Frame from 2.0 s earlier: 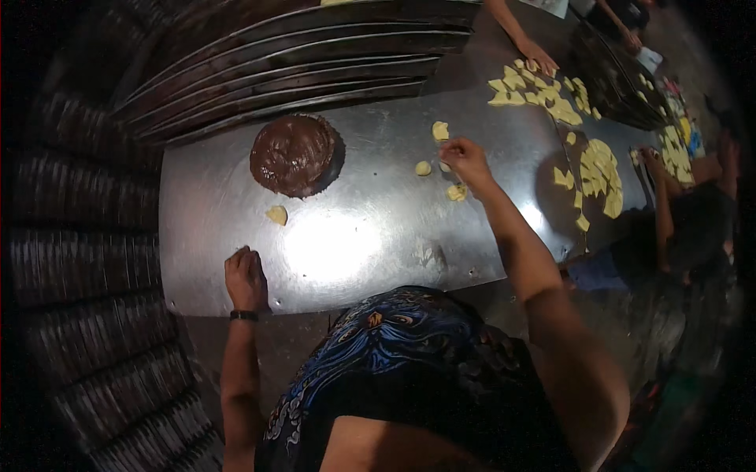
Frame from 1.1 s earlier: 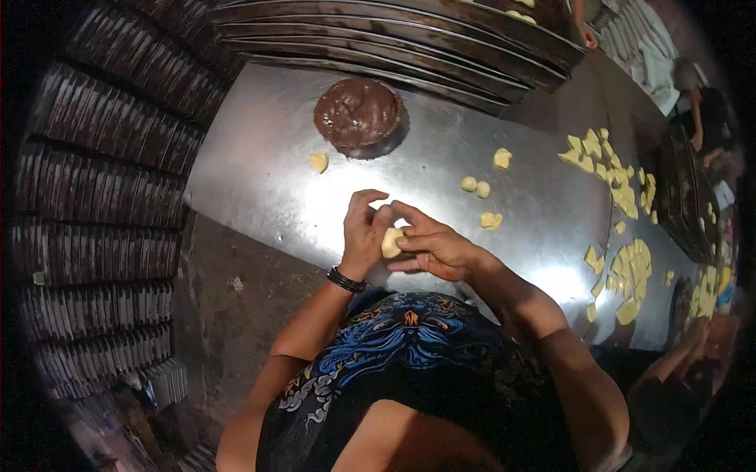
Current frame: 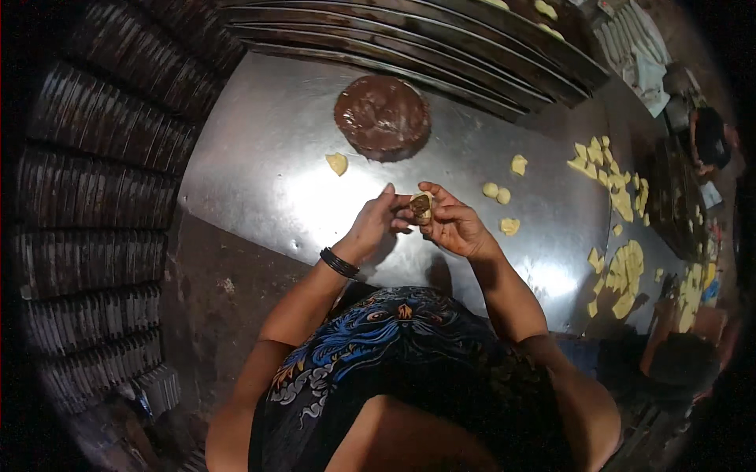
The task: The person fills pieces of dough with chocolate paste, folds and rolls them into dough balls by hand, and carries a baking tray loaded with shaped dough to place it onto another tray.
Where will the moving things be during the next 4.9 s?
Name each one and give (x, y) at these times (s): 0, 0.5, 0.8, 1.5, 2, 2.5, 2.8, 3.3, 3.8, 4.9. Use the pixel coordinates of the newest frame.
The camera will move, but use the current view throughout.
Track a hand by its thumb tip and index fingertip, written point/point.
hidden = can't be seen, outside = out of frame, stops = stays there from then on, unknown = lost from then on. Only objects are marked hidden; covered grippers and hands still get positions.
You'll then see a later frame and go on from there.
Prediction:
yellow dough piece 1: (421, 208) (439, 236) (411, 225) hidden hidden (491, 180) stops
yellow dough piece 2: (337, 163) (337, 163) (337, 163) (337, 163) (337, 163) (341, 173) (386, 221) (408, 253) (384, 140) (450, 239)
left hand: (391, 185)/(416, 201) (414, 229)/(423, 226) (400, 220)/(411, 212) (370, 231)/(374, 224) (323, 200)/(318, 192) (348, 173)/(342, 165) (385, 204)/(380, 203) (392, 208)/(395, 197) (323, 188)/(334, 186) (440, 237)/(446, 227)
right hand: (435, 208)/(421, 186) (461, 235)/(450, 225) (425, 219)/(421, 208) (425, 234)/(423, 224) (433, 236)/(433, 231) (487, 165)/(490, 168) (457, 189)/(455, 170) (413, 244)/(399, 212) (394, 136)/(389, 131) (452, 224)/(446, 207)

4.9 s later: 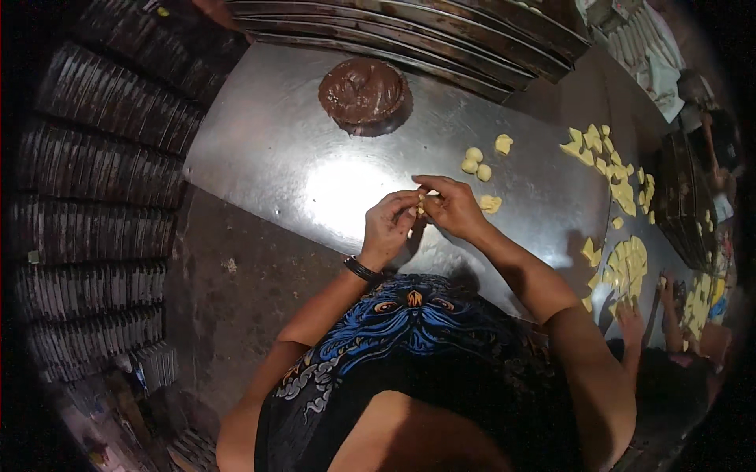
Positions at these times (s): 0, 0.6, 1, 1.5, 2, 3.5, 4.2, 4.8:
yellow dough piece 1: (474, 155) (474, 155) (474, 155) (474, 155) (474, 155) (470, 161) outside outside
yellow dough piece 2: (421, 209) (390, 171) (393, 190) (421, 210) hidden hidden outside outside
yellow dough ball 1: (469, 166) (469, 166) (469, 166) (469, 166) (469, 166) (470, 161) outside outside
yellow dough ball 2: (483, 172) (483, 172) (483, 172) (483, 172) (483, 172) hidden outside outside
left hand: (411, 207)/(419, 198) (361, 176)/(361, 163) (379, 195)/(378, 189) (366, 200)/(369, 196) (256, 134)/(319, 130) (258, 153)/(306, 142) (166, 129)/(191, 112) (211, 79)/(255, 67)
right hand: (427, 196)/(422, 179) (403, 171)/(402, 163) (408, 188)/(411, 183) (428, 233)/(423, 226) (436, 235)/(434, 229) (463, 163)/(479, 152) outside (470, 138)/(481, 134)

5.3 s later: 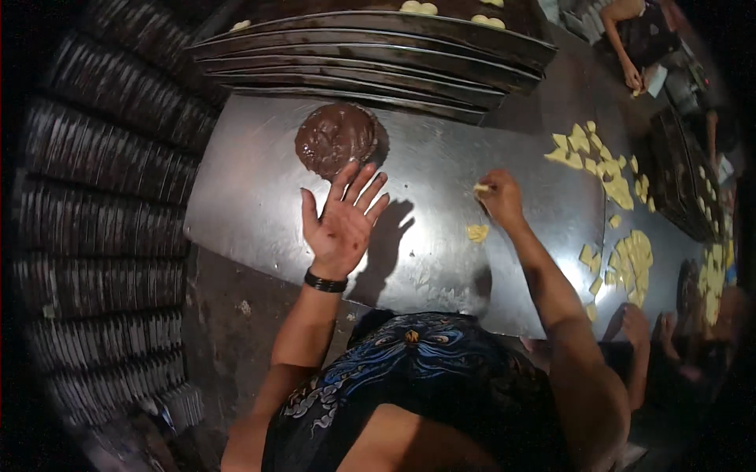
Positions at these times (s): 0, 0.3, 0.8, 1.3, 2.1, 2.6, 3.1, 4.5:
yellow dough piece 3: (482, 188) (424, 231) (489, 209) (464, 220) (458, 213) (346, 240) (337, 202) (400, 244)
left hand: (305, 188)/(358, 163) (339, 197)/(388, 146) (334, 205)/(399, 155) (324, 214)/(409, 176) (320, 204)/(410, 180) (284, 213)/(340, 178) (267, 226)/(270, 214) (377, 242)/(386, 238)
right hand: (479, 189)/(480, 184) (418, 236)/(425, 221) (484, 219)/(473, 199) (484, 236)/(464, 231) (472, 223)/(465, 208) (364, 241)/(353, 227) (349, 202)/(344, 189) (421, 248)/(411, 234)

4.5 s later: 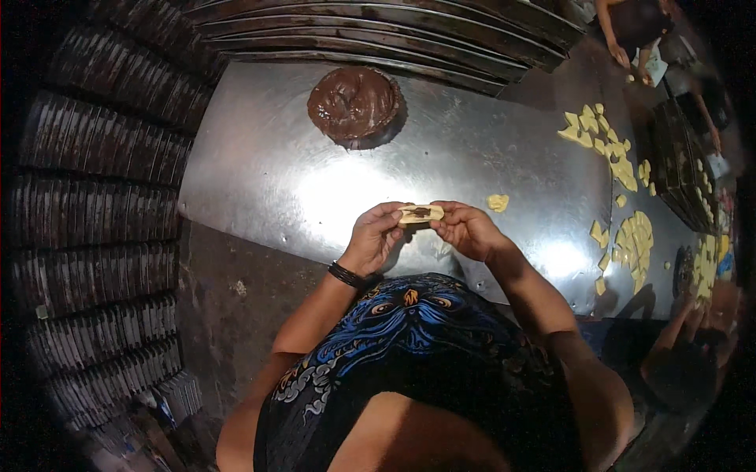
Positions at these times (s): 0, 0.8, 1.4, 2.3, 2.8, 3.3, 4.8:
yellow dough piece 3: (421, 214) (518, 247) (495, 213) (451, 157) stops
clump of cut dough pieces: hidden hidden hidden (627, 173) (615, 173) (611, 171) (355, 219)
left hand: (397, 213)/(406, 208) (477, 240)/(485, 230) (400, 224)/(405, 215) (390, 224)/(384, 203) (389, 226)/(380, 206) (400, 228)/(391, 207) (322, 211)/(316, 202)
right hand: (441, 218)/(429, 204) (510, 278)/(512, 268) (517, 243)/(521, 235) (532, 169)/(531, 165) (622, 179)/(625, 195) (609, 169)/(604, 159) (470, 195)/(475, 182)

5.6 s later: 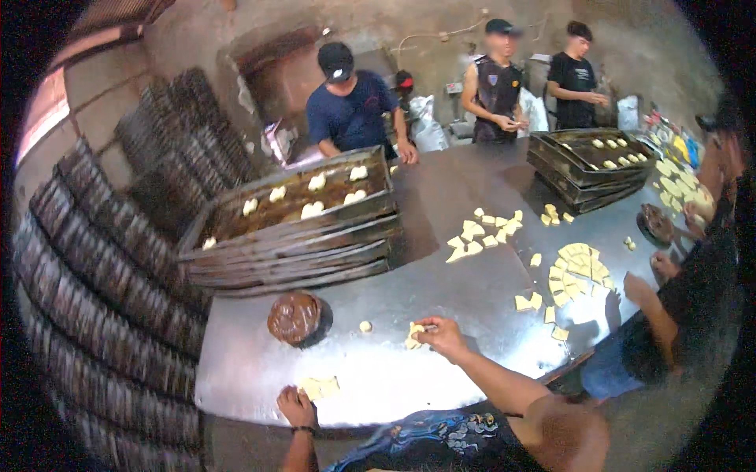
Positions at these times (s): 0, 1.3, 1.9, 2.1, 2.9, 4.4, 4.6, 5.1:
yellow dough piece 4: (417, 330) (309, 329) (318, 348) (354, 367) (383, 366) (404, 326) (391, 324) (378, 323)
yellow dough piece 5: hidden hidden hidden hidden (294, 392) (286, 402) (263, 408) (333, 373)
left hand: (301, 395)/(295, 391) (276, 388)/(279, 389) (279, 357)/(301, 351) (326, 363)/(351, 362) (373, 369)/(381, 359) (291, 406)/(283, 406) (261, 408)/(261, 407) (331, 364)/(335, 371)
right hand: (414, 336)/(416, 326) (320, 329)/(310, 324) (325, 349)/(315, 339) (366, 368)/(352, 355) (392, 364)/(389, 359) (397, 318)/(403, 318) (379, 312)/(388, 315) (343, 383)/(341, 375)

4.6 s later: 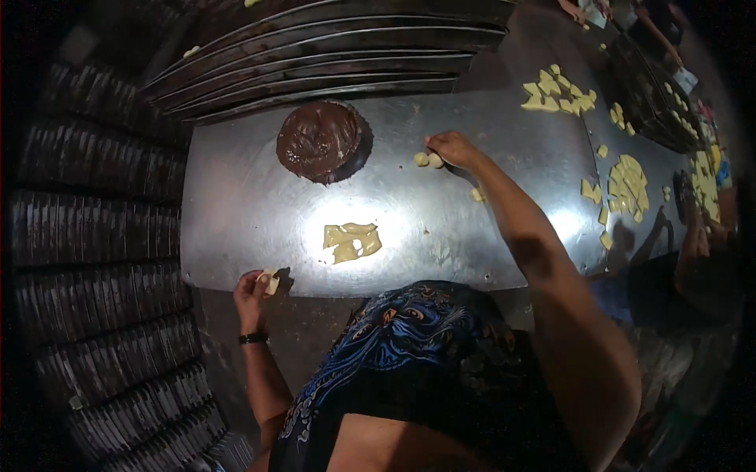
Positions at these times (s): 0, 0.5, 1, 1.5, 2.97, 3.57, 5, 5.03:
yellow dough piece 5: (272, 283) (399, 241) (311, 190) (309, 169) (525, 232) hidden (448, 160) (448, 160)
yellow dough piece 6: hidden hidden hidden (340, 255) (340, 255) (340, 255) (420, 247) (423, 250)
left hand: (265, 276)/(263, 274) (374, 215)/(377, 225) (305, 225)/(319, 217) (269, 240)/(280, 234) (441, 236)/(444, 223) (310, 266)/(306, 262) (402, 210)/(400, 215) (400, 210)/(398, 211)
right hand: (424, 141)/(429, 146) (393, 246)/(385, 231) (335, 185)/(323, 178) (335, 166)/(326, 159) (520, 251)/(520, 246) (524, 227)/(523, 222) (423, 238)/(408, 218) (423, 243)/(406, 224)

